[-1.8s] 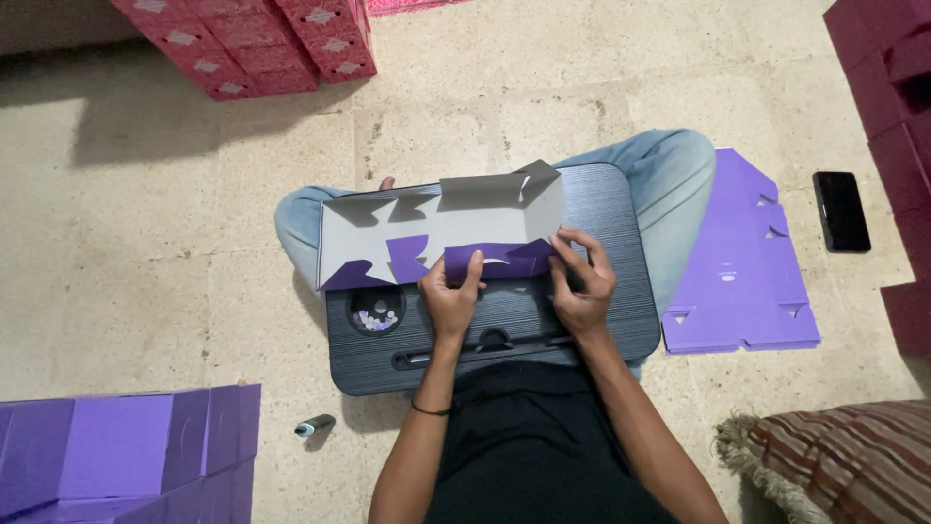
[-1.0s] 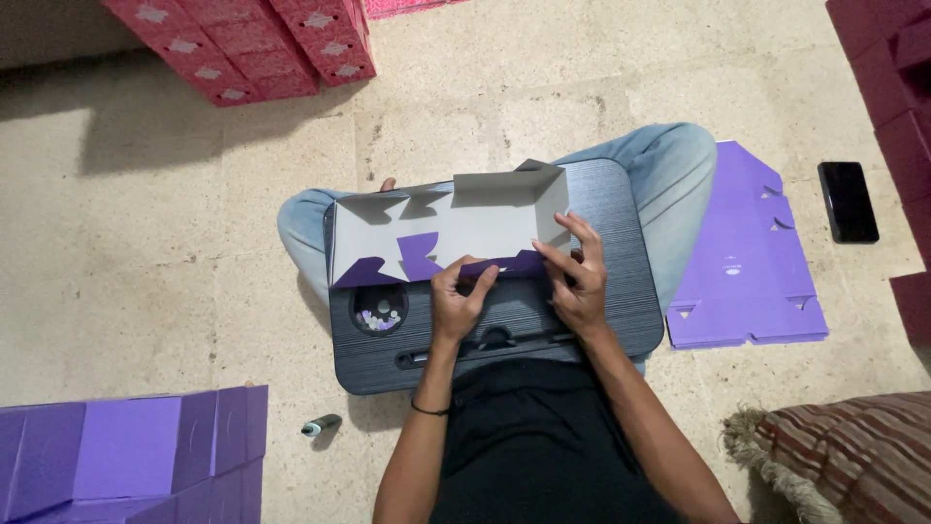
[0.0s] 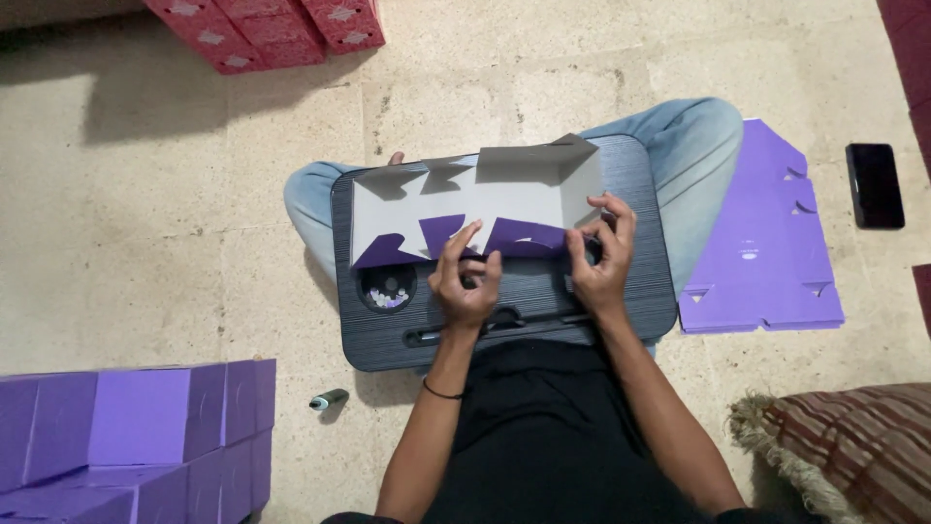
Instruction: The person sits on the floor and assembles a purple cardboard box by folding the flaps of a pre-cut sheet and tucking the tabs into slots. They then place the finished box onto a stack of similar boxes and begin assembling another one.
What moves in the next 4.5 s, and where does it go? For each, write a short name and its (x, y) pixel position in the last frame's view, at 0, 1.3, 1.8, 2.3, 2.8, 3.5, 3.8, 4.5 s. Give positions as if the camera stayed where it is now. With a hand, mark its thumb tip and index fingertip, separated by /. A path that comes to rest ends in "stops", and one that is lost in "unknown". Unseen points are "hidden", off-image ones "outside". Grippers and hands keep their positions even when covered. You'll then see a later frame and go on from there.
purple cardboard box: (477, 208) (514, 190) (542, 202) (510, 204) (526, 196) (559, 186) (561, 185) (534, 187)
left hand: (496, 254)/(472, 230) (534, 261)/(529, 233) (535, 271)/(505, 237) (534, 273)/(516, 241) (518, 253)/(519, 242) (525, 244)/(528, 240) (530, 244)/(535, 239) (521, 274)/(512, 267)
right hand: (569, 232)/(579, 247) (546, 250)/(557, 253) (625, 224)/(627, 202) (566, 250)/(557, 233) (546, 250)/(554, 250) (566, 242)/(579, 235) (561, 242)/(564, 236) (554, 245)/(551, 247)

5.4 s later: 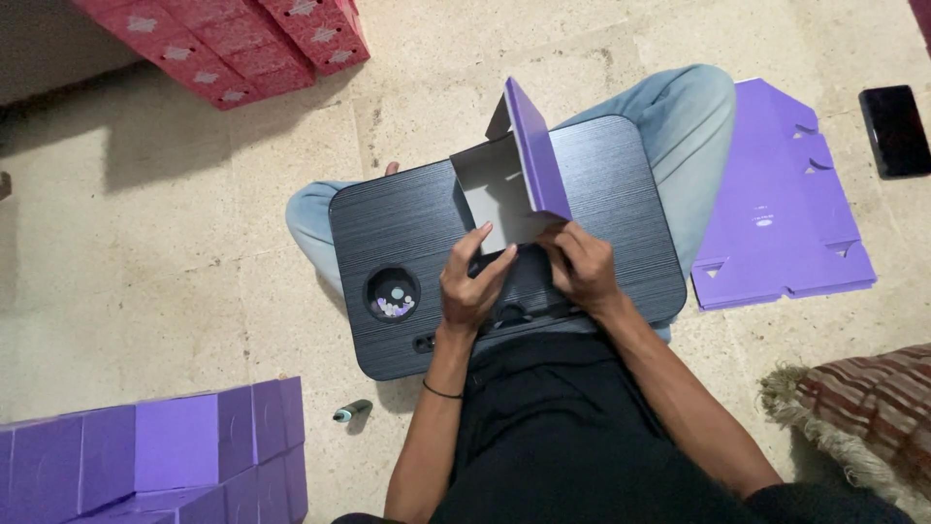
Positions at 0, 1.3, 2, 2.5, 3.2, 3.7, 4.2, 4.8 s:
purple cardboard box: (512, 182) (527, 218) (529, 224) (531, 228) (531, 229) (536, 225) (537, 231) (534, 233)
left hand: (515, 260)/(515, 251) (479, 215)/(459, 164) (481, 226)/(466, 173) (482, 240)/(471, 191) (482, 232)/(471, 180) (494, 255)/(483, 211) (478, 276)/(490, 235) (497, 285)/(495, 243)
right hand: (541, 239)/(542, 245) (582, 189)/(584, 154) (580, 205)/(580, 159) (583, 223)/(584, 178) (587, 214)/(586, 171) (584, 228)/(585, 183) (590, 249)/(591, 214) (596, 259)/(592, 218)

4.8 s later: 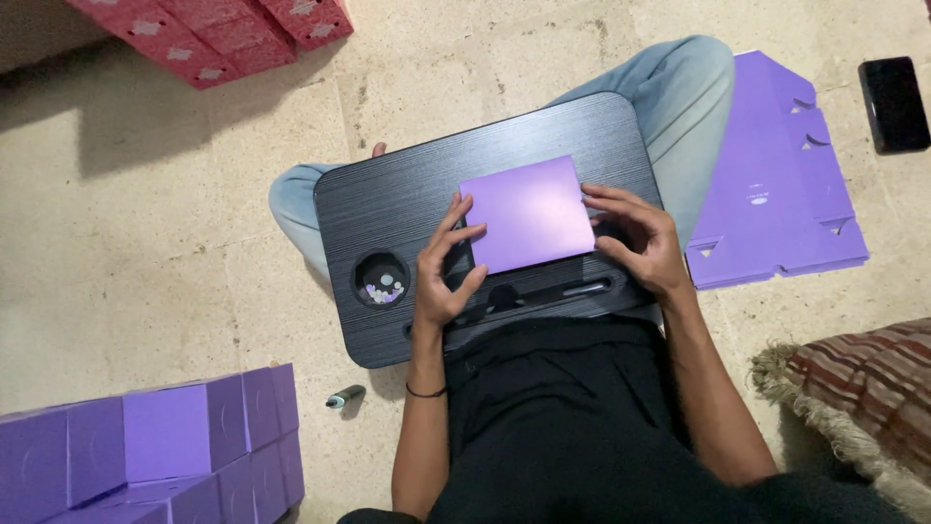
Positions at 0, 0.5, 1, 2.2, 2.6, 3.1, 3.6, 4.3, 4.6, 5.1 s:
purple cardboard box: (527, 215) (525, 217) (541, 225) (552, 235) (556, 258) (543, 284) (542, 286) (543, 280) (543, 280) (547, 273)
left hand: (489, 270)/(486, 226) (489, 266)/(457, 196) (496, 255)/(487, 238) (530, 275)/(535, 265) (517, 282)/(496, 227) (535, 291)/(531, 285) (539, 305)/(537, 305) (495, 297)/(494, 293) (494, 288)/(492, 289) (481, 295)/(489, 235)
right hand: (591, 242)/(587, 199) (583, 250)/(592, 179) (579, 243)/(586, 221) (595, 254)/(597, 254) (607, 247)/(611, 203) (547, 291)/(549, 282) (547, 305)/(548, 305) (568, 287)/(570, 291) (568, 285)/(570, 286) (593, 277)/(590, 236)

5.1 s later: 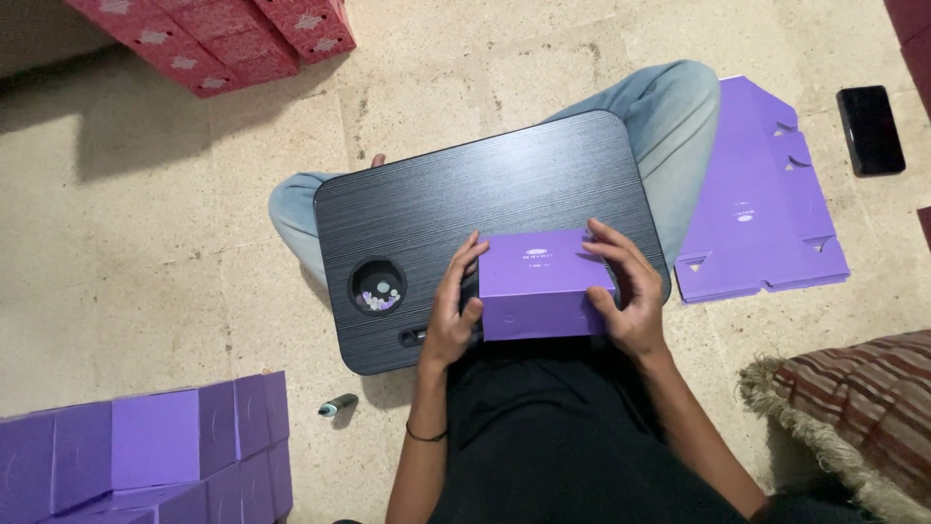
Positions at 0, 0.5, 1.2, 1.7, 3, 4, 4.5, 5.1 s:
purple cardboard box: (543, 282) (533, 291) (561, 297) (552, 310) (515, 277) (527, 241) (491, 246) (93, 422)
left hand: (479, 303)/(487, 245) (506, 299)/(491, 273) (541, 301)/(543, 291) (468, 288)/(495, 247) (534, 336)/(527, 336) (545, 339)/(472, 253) (526, 322)/(471, 249) (190, 364)/(97, 410)
right hand: (587, 287)/(584, 248) (597, 249)/(596, 238) (556, 303)/(562, 300) (581, 309)/(589, 304) (543, 331)/(547, 330) (589, 256)/(582, 261) (547, 280)/(553, 253) (531, 292)/(526, 280)

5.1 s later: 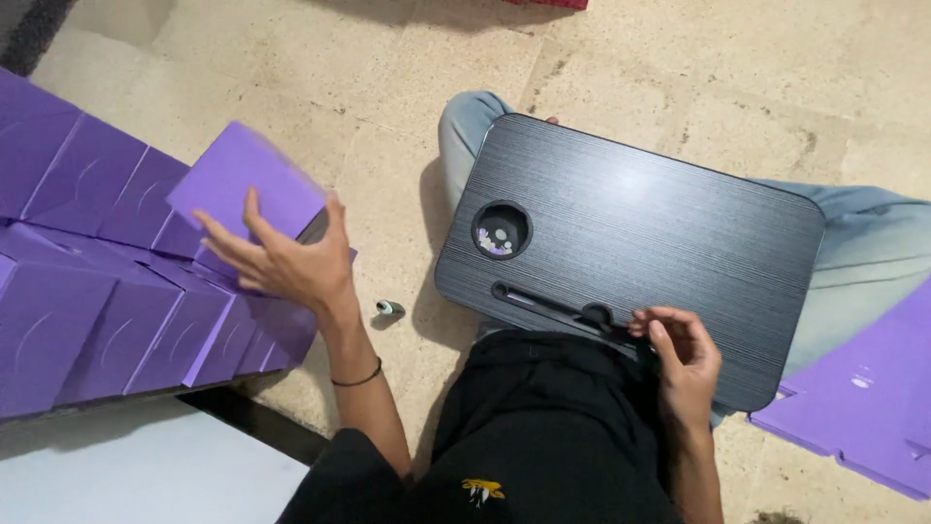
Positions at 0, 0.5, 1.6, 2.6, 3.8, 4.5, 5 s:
purple cardboard box: (247, 196) (239, 241) (213, 236) hidden hidden hidden hidden
pre-cut purple and white cardboard sheet: (870, 381) (870, 381) (870, 381) (888, 370) outside (721, 241) (603, 204)
left hand: (336, 198)/(257, 189) (306, 229)/(294, 210) (284, 218)/(282, 208) (606, 247)/(603, 212) (607, 247)/(604, 208) (605, 271)/(607, 264) (486, 215)/(471, 190)
right hand: (652, 322)/(652, 309) (670, 322)/(668, 312) (832, 369)/(834, 368) (790, 376)/(820, 367) outside (659, 317)/(648, 314) (735, 344)/(730, 329)

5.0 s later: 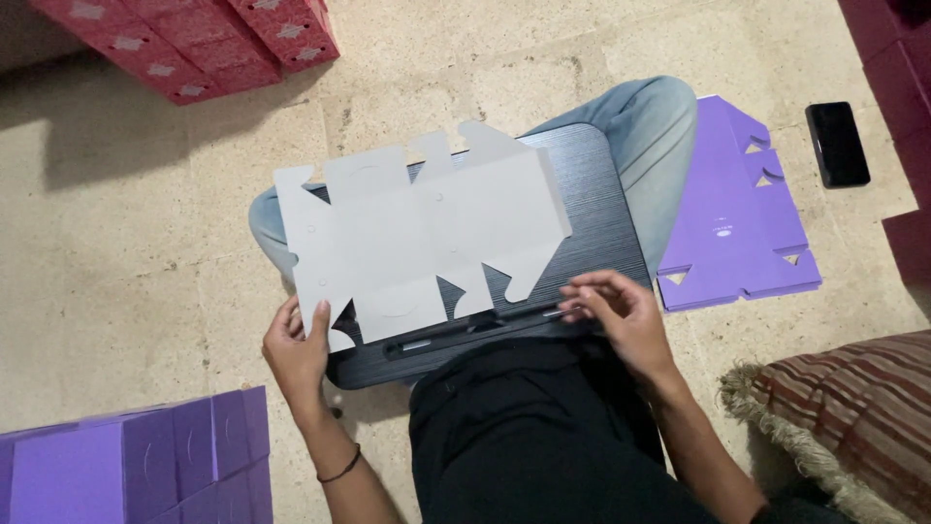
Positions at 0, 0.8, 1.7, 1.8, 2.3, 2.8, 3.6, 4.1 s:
left hand: (325, 303)/(299, 290) (516, 272)/(512, 236) (541, 232)/(537, 201) (545, 230)/(542, 193) (546, 227)/(542, 190) (550, 203)/(524, 186) (556, 184)/(530, 174) (554, 176)/(529, 179)
right hand: (579, 290)/(572, 277) (533, 261)/(545, 227) (544, 273)/(538, 248) (544, 273)/(541, 249) (544, 272)/(550, 253) (544, 273)/(552, 254) (546, 270)/(548, 261) (561, 217)/(566, 211)

